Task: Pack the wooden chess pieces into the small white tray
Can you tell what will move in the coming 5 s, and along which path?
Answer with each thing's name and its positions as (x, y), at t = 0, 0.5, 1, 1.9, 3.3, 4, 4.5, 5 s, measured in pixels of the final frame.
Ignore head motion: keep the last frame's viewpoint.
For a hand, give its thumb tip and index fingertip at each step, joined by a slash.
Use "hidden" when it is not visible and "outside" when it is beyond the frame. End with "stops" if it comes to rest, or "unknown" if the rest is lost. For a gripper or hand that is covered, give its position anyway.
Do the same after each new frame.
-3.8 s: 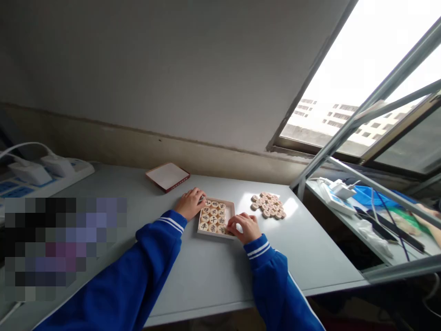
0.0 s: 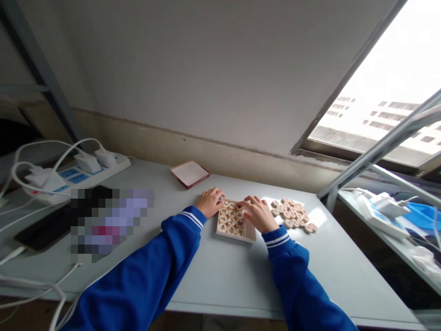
round wooden chess piece: (239, 205) (247, 210) hidden hidden hidden hidden hidden hidden
round wooden chess piece: (240, 214) (240, 214) (247, 204) hidden hidden hidden hidden hidden
round wooden chess piece: (239, 222) (239, 222) (239, 222) (239, 222) (260, 215) hidden hidden hidden
round wooden chess piece: (239, 232) (239, 232) (239, 232) (239, 232) (239, 232) (240, 232) (264, 222) (282, 228)
right hand: (246, 212)/(238, 205) (246, 211)/(246, 207) (248, 207)/(249, 202) (241, 220)/(237, 212) (260, 218)/(256, 213) (246, 233)/(241, 226) (263, 227)/(264, 219) (268, 222)/(267, 219)

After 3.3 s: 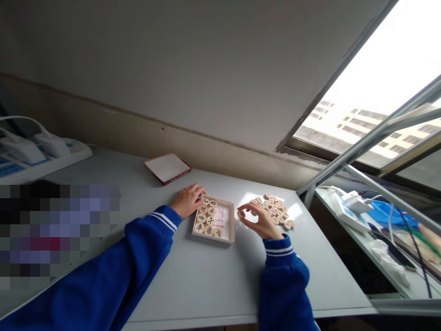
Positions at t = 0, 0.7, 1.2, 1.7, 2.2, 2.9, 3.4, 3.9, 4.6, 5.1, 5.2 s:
round wooden chess piece: (217, 233) (219, 232) (244, 221) (262, 227) hidden hidden hidden hidden hidden hidden hidden
round wooden chess piece: (211, 211) (211, 211) (211, 211) (211, 211) (211, 211) (207, 213) (226, 205) hidden hidden hidden hidden
round wooden chess piece: (209, 221) (209, 221) (209, 221) (209, 221) (209, 221) (209, 221) (209, 221) (209, 221) (244, 218) (249, 218) (249, 218)
right hand: (240, 217)/(238, 212) (225, 234)/(220, 226) (244, 226)/(245, 217) (249, 221)/(248, 218) (214, 209)/(215, 202) (213, 221)/(209, 211) (224, 206)/(222, 198) (231, 209)/(227, 201) (246, 219)/(245, 213) (207, 228)/(199, 227) (209, 226)/(200, 225)

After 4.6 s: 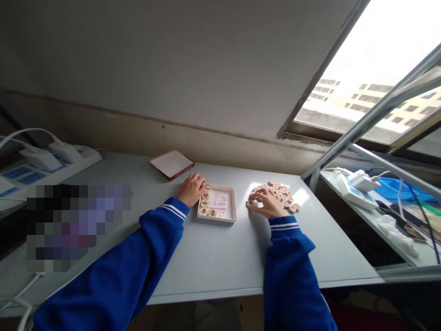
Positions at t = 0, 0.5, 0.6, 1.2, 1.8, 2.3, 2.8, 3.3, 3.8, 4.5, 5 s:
round wooden chess piece: (212, 213) (208, 215) (207, 214) (246, 209) hidden hidden hidden hidden hidden hidden hidden
round wooden chess piece: (204, 211) (204, 211) (204, 211) (204, 211) (204, 211) (205, 211) (211, 210) (207, 212) (216, 206) (241, 192) hidden
right hand: (251, 205)/(249, 199) (214, 215)/(207, 215) (216, 214)/(207, 213) (249, 211)/(248, 206) (218, 211)/(212, 200) (209, 217)/(207, 208) (214, 218)/(213, 204) (213, 218)/(207, 210) (217, 214)/(214, 205) (241, 189)/(244, 187) (250, 197)/(238, 181)

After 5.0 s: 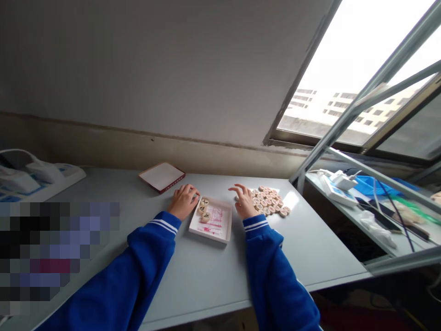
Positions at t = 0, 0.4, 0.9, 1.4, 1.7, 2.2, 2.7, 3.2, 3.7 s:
round wooden chess piece: (205, 217) (205, 217) (205, 217) (204, 220) (226, 201) (237, 206) hidden hidden hidden
round wooden chess piece: (202, 210) (202, 210) (202, 210) (202, 210) (202, 210) (202, 210) (196, 208) (232, 198) hidden
right hand: (242, 204)/(229, 189) (230, 201)/(223, 194) (222, 204)/(224, 198) (202, 227)/(202, 220) (224, 200)/(224, 196) (240, 206)/(235, 204) (195, 217)/(194, 207) (230, 198)/(228, 195) (204, 209)/(198, 198)

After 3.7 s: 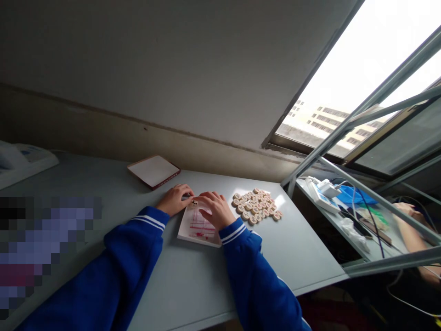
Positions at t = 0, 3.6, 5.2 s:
folded pink-printed chessboard sheet: (201, 223) (201, 223) (231, 249)
round wooden chess piece: (195, 202) (232, 202) hidden
right hand: (201, 210)/(196, 198) (269, 251)/(261, 246) (239, 245)/(239, 234)

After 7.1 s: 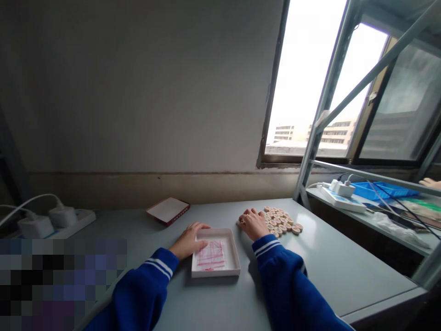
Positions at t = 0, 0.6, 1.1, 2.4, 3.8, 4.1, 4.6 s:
round wooden chess piece: (242, 222) (203, 237) stops
round wooden chess piece: hidden hidden (245, 225) (225, 227) (212, 237) stops
left hand: (205, 243)/(210, 230) (204, 228)/(209, 225) (208, 240)/(211, 230) (208, 239)/(213, 232) (215, 241)/(212, 233) (217, 241)/(212, 234) (203, 231)/(202, 231)
right hand: (240, 221)/(240, 222) (220, 224)/(216, 216) (245, 226)/(245, 221) (226, 229)/(226, 224) (224, 238)/(222, 230) (219, 242)/(219, 239) (252, 225)/(253, 223)

